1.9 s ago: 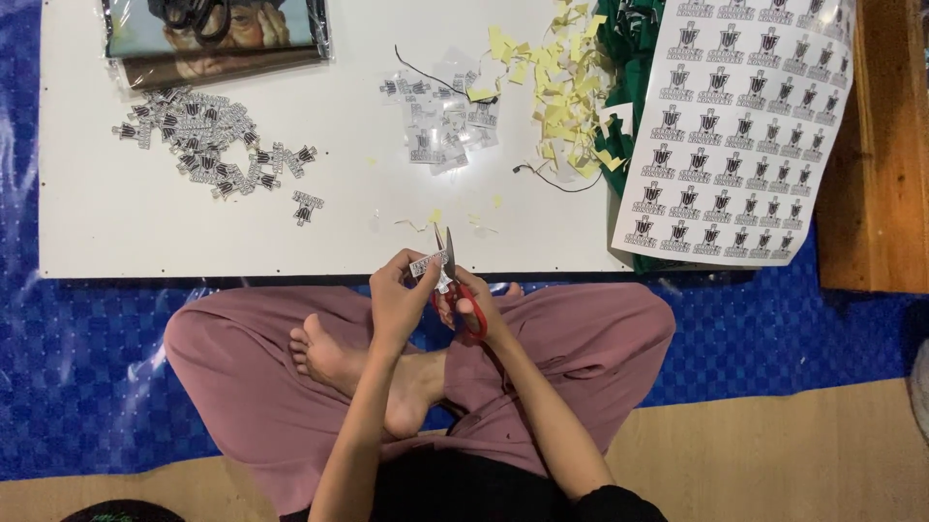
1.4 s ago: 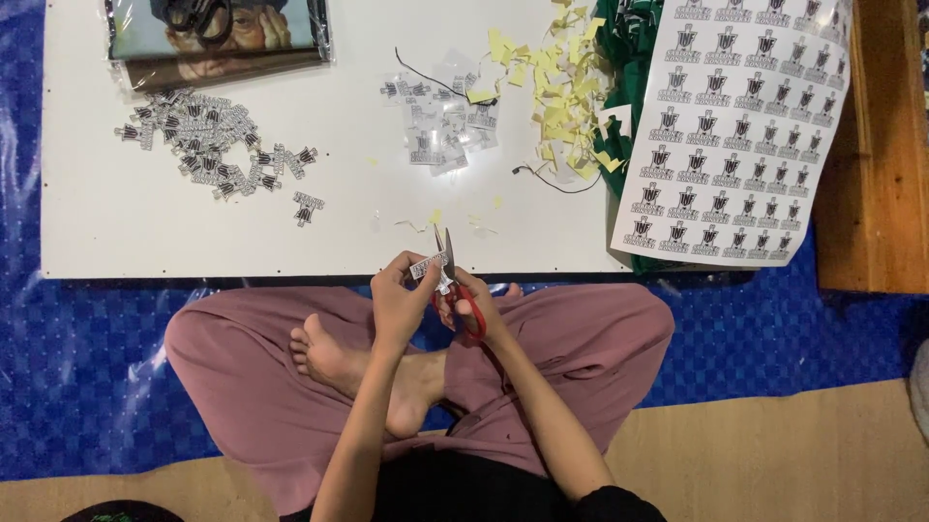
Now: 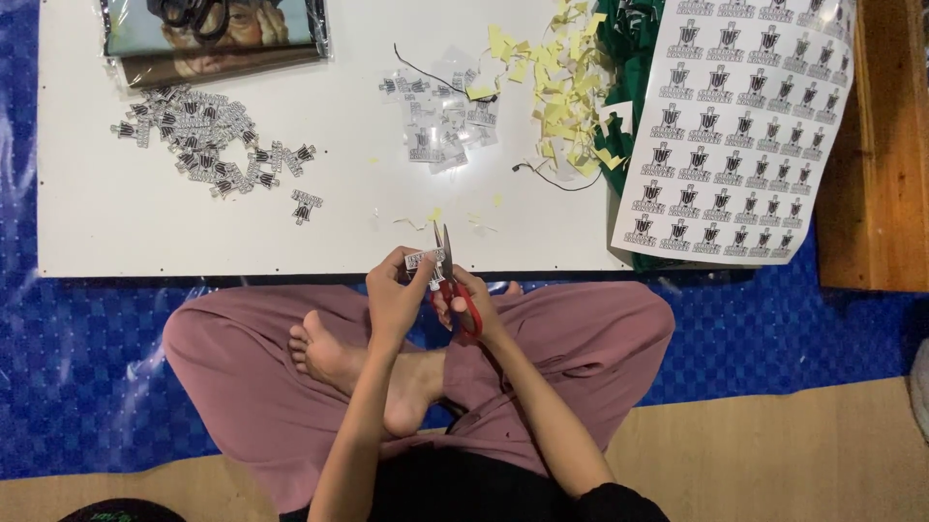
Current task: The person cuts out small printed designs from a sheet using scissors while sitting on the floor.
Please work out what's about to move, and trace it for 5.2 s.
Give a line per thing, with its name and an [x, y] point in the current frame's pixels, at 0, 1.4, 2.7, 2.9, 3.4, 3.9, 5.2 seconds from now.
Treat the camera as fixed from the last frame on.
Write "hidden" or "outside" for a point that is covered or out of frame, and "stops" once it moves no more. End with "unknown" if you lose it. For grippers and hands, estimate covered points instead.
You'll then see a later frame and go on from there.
small printed logo cutout: [427, 264] [417, 246] [422, 248] stops

